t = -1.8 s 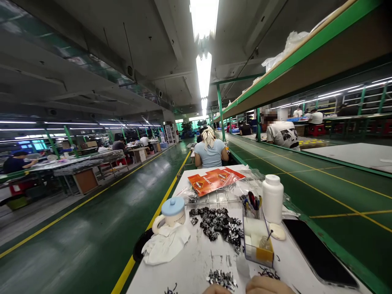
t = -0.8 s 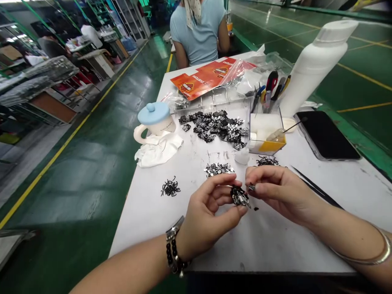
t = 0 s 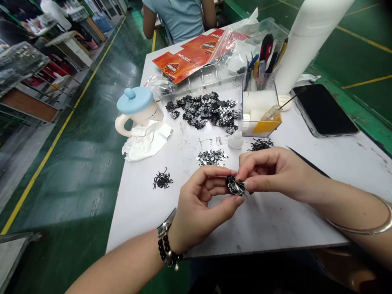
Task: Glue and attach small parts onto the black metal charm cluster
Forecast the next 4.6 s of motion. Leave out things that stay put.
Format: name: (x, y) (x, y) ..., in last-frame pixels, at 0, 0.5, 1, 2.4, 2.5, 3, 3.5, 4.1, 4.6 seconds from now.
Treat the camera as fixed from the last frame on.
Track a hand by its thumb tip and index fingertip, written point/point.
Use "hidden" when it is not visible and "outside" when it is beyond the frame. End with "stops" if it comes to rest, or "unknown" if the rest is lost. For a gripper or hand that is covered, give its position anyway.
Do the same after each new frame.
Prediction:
left hand: (242, 200)/(234, 176) (244, 201)/(235, 177) (239, 197)/(230, 173) (237, 203)/(240, 178) (236, 203)/(243, 179) (239, 201)/(244, 177) (244, 197)/(240, 174) (241, 194)/(232, 173) (242, 195)/(233, 172)
right hand: (242, 187)/(240, 182) (243, 188)/(241, 184) (238, 178)/(240, 183) (254, 182)/(249, 191) (254, 184)/(249, 192) (254, 183)/(249, 191) (249, 179)/(252, 189) (241, 178)/(242, 184) (239, 176)/(237, 183)

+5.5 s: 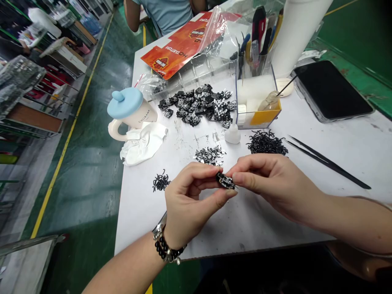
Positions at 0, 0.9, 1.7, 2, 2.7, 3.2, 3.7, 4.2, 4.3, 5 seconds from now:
black metal charm cluster: (225, 180) (228, 184) (234, 194) (234, 194) (230, 190) (229, 189) (229, 192) (231, 204) stops
left hand: (233, 197)/(223, 173) (235, 200)/(227, 175) (242, 211)/(233, 181) (242, 212)/(233, 181) (239, 208)/(229, 179) (238, 206)/(226, 178) (241, 213)/(230, 181) (248, 227)/(231, 191) stops
right hand: (231, 179)/(230, 181) (231, 184)/(232, 185) (238, 189)/(241, 198) (239, 190)/(242, 197) (237, 183)/(237, 192) (234, 184)/(235, 192) (238, 188)/(232, 198) (238, 200)/(237, 209) (238, 203)/(238, 210) (235, 205)/(234, 212)

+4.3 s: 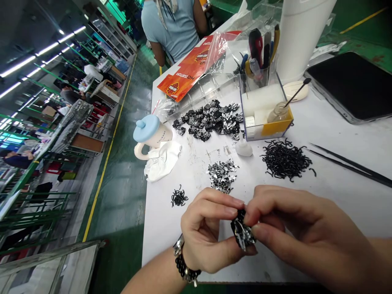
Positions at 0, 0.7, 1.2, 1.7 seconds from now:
black metal charm cluster: (243, 230) (242, 231) (241, 225) (240, 218)
left hand: (264, 257)/(240, 219) (263, 259)/(239, 219) (260, 254)/(238, 211) (255, 240)/(235, 205)
right hand: (250, 228)/(250, 236) (247, 230)/(247, 237) (244, 219)/(248, 229) (242, 214)/(247, 221)

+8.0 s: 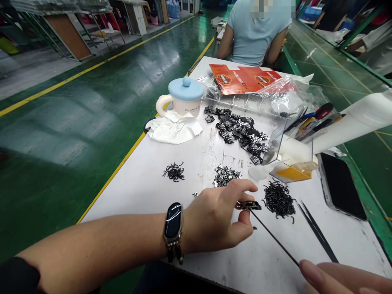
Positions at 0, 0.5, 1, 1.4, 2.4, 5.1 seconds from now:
black metal charm cluster: (248, 206) (249, 206) (256, 209) (257, 209) (258, 210) outside
left hand: (245, 212)/(256, 189) (243, 212)/(258, 190) (256, 219)/(248, 190) (255, 211)/(245, 188) (257, 212)/(243, 193) unknown

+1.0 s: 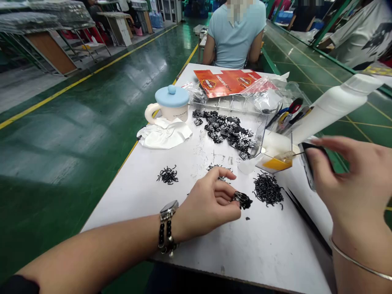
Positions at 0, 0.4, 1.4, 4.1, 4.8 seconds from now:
black metal charm cluster: (243, 200) (243, 200) (244, 201) (264, 282) (254, 212)
left hand: (243, 208)/(235, 184) (241, 202)/(233, 182) (243, 202)/(230, 187) outside/(274, 277) (251, 215)/(260, 201)
right hand: (309, 156)/(328, 136) (248, 209)/(249, 187) (250, 204)/(251, 191) (240, 167)/(245, 178) (269, 207)/(266, 215)

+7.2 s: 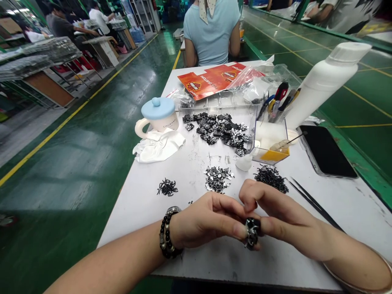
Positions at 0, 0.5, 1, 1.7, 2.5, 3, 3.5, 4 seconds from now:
black metal charm cluster: (252, 232) (235, 198) (235, 200) (237, 200) (238, 202) (239, 204) (237, 199) (235, 195)
left hand: (247, 235)/(251, 220) (228, 197)/(243, 190) (231, 199)/(243, 192) (235, 202)/(243, 192) (234, 202)/(243, 192) (236, 207)/(244, 193) (235, 200)/(242, 189) (231, 197)/(241, 184)
right hand: (255, 221)/(252, 217) (313, 153)/(328, 150) unknown

